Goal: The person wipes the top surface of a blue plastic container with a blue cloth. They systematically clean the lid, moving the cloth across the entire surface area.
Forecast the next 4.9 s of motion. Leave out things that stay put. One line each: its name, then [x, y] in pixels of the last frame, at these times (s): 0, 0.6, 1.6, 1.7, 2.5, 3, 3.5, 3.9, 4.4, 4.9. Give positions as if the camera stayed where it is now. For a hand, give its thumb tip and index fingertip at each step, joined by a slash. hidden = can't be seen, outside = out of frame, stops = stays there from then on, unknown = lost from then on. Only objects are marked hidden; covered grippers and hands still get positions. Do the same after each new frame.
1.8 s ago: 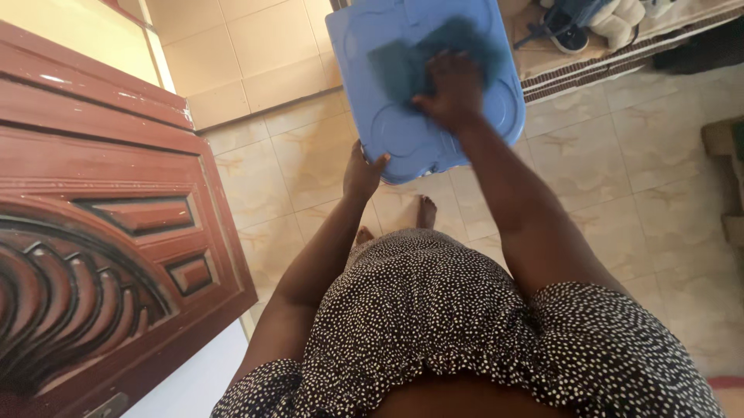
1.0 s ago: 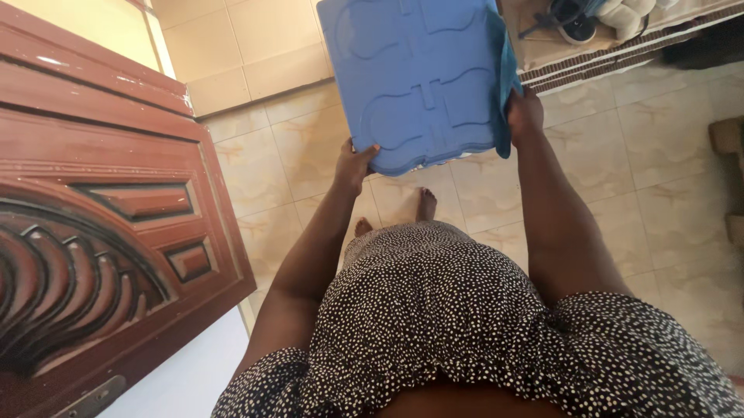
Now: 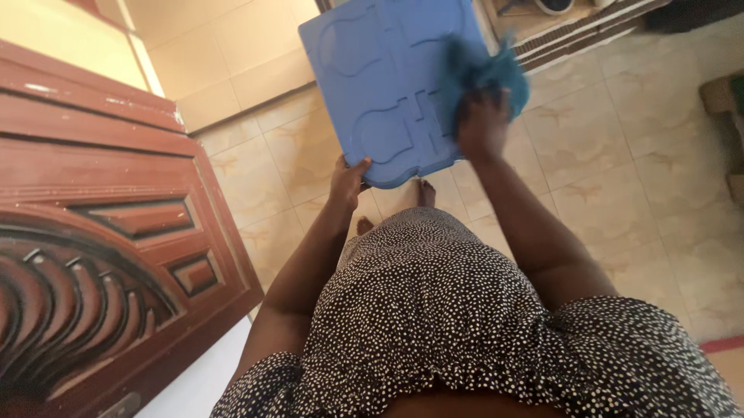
teal blue cleaning cloth: [482, 77] [409, 106] [468, 77] [466, 79] [452, 49] [398, 94] [431, 165] [440, 79] [444, 54] [404, 118]
left hand: [367, 159]/[354, 151] [373, 154]/[356, 142] [368, 156]/[349, 144] [366, 158]/[347, 148] [372, 172]/[343, 166] [374, 175]/[345, 164] [375, 172]/[339, 144] [379, 166]/[346, 139] [383, 167]/[357, 135] [373, 167]/[347, 135]
right hand: [466, 107]/[466, 95] [412, 148]/[414, 126] [473, 112]/[472, 98] [471, 117]/[473, 98] [450, 89]/[462, 49] [396, 154]/[388, 125] [431, 151]/[423, 137] [418, 107]/[434, 67] [431, 70]/[444, 35] [409, 144]/[404, 140]

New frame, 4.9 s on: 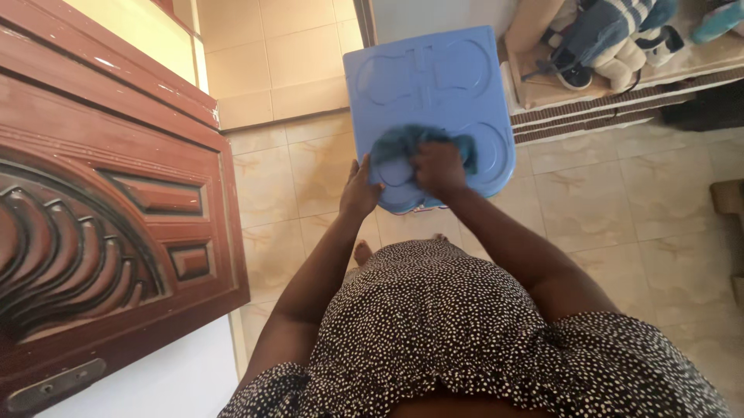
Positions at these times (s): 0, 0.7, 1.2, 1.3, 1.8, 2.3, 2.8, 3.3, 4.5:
teal blue cleaning cloth: [418, 146] [381, 156] [354, 148] [357, 135] [347, 115] [351, 160] [353, 167] [367, 201] [352, 146]
left hand: [382, 186]/[363, 153] [388, 178]/[379, 166] [370, 160]/[354, 147] [367, 144]/[362, 139] [348, 110]/[363, 110] [342, 139]/[356, 147] [350, 151]/[365, 160] [355, 179]/[373, 179] [359, 134]/[360, 138]
right hand: [419, 171]/[415, 166] [389, 169]/[379, 164] [380, 172]/[393, 136] [380, 173]/[394, 136] [375, 169]/[390, 132] [374, 170]/[387, 132] [375, 171]/[388, 134] [380, 172]/[395, 136] [383, 175]/[392, 139]

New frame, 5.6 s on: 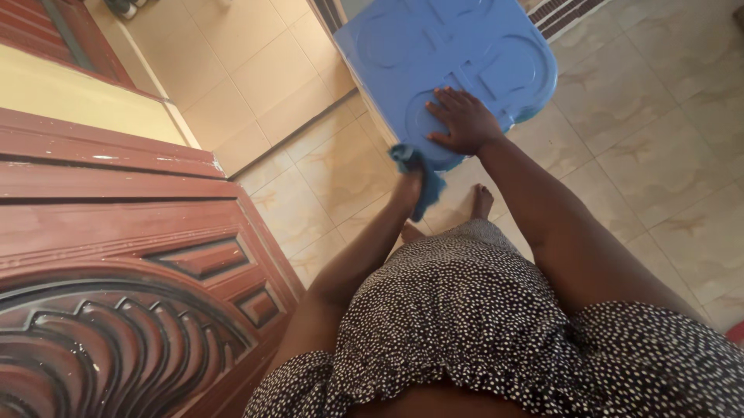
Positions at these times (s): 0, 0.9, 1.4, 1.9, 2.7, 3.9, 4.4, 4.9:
teal blue cleaning cloth: [418, 176] [496, 107] [549, 81] [486, 147] [437, 168] [521, 116] [431, 203] [457, 170]
left hand: [426, 165]/[433, 169] [448, 162]/[435, 124] [445, 173]/[436, 133] [442, 165]/[433, 125] [431, 166]/[424, 136] [433, 160]/[421, 147] stops
right hand: [430, 137]/[430, 103] [516, 113]/[521, 89] [545, 81]/[530, 81] [471, 137]/[485, 133] [422, 185]/[420, 174] [477, 124]/[485, 109] [434, 204]/[441, 191] [458, 167]/[448, 162]

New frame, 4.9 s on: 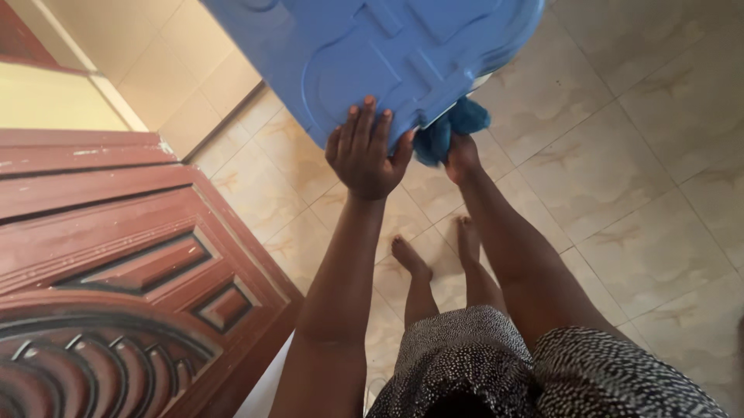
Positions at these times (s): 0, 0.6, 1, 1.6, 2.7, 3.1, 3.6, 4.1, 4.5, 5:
teal blue cleaning cloth: [449, 128] hidden hidden [504, 112] [465, 130] [413, 207] [413, 175] [415, 130] [427, 209] outside
left hand: [409, 129]/[387, 114] [403, 139]/[384, 119] [406, 143]/[385, 122] [405, 146]/[385, 127] [402, 146]/[381, 130] [390, 139]/[382, 121] [381, 124]/[376, 108] [383, 122]/[375, 106] [384, 125]/[374, 107] [407, 136]/[387, 113]
right hand: [449, 125]/[435, 119] [486, 72]/[476, 63] [399, 142]/[396, 129] [493, 92]/[498, 87] [441, 121]/[430, 117] [416, 171]/[409, 162] [460, 46]/[491, 21] [380, 150]/[386, 135] [439, 211]/[445, 178] [441, 51]/[454, 16]

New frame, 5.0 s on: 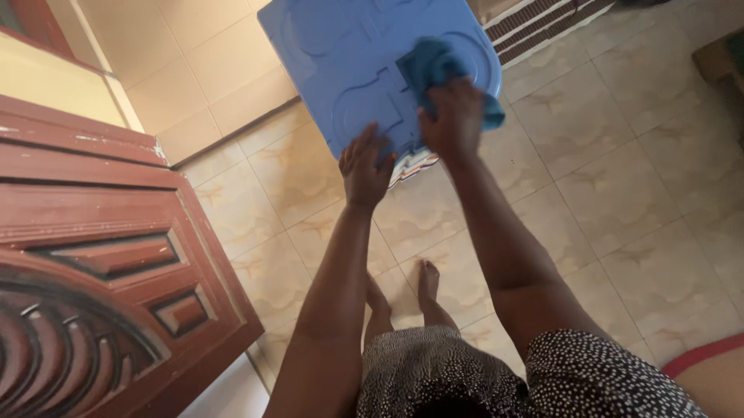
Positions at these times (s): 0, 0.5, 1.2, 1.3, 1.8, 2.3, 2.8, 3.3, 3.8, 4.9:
teal blue cleaning cloth: [442, 74] [420, 113] [401, 83] [398, 79] [413, 40] [462, 37] [474, 27] [443, 82] outside [492, 64]
left hand: [394, 157]/[384, 141] [400, 168]/[400, 138] [404, 154]/[395, 126] [404, 152]/[396, 125] [406, 136]/[410, 103] [407, 137]/[411, 99] [399, 141]/[409, 102] [402, 146]/[404, 117] [416, 168]/[412, 127] [424, 176]/[418, 137]
right hand: [421, 113]/[430, 96] [424, 142]/[423, 117] [395, 121]/[392, 101] [397, 118]/[393, 98] [423, 68]/[418, 62] [461, 70]/[462, 59] [481, 50]/[481, 47] [459, 102]/[449, 88] [483, 12]/outside [506, 91]/[505, 85]

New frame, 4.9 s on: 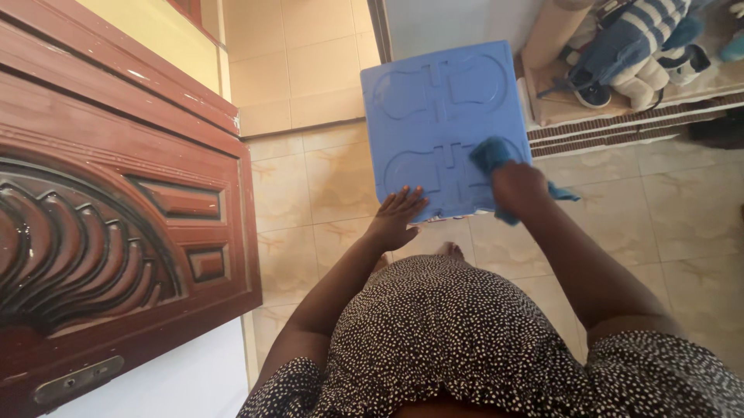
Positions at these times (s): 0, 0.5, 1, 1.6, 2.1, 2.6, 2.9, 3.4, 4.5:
teal blue cleaning cloth: [500, 166] [493, 129] [452, 168] [440, 140] [474, 160] [437, 166] [444, 160] [440, 162] [498, 139]
right hand: [504, 191]/[505, 185] [500, 143]/[502, 135] [459, 192]/[455, 178] [442, 149]/[444, 136] [493, 160]/[486, 155] [443, 176]/[435, 168] [449, 170]/[442, 159] [443, 174]/[443, 170] [509, 139]/[508, 138]

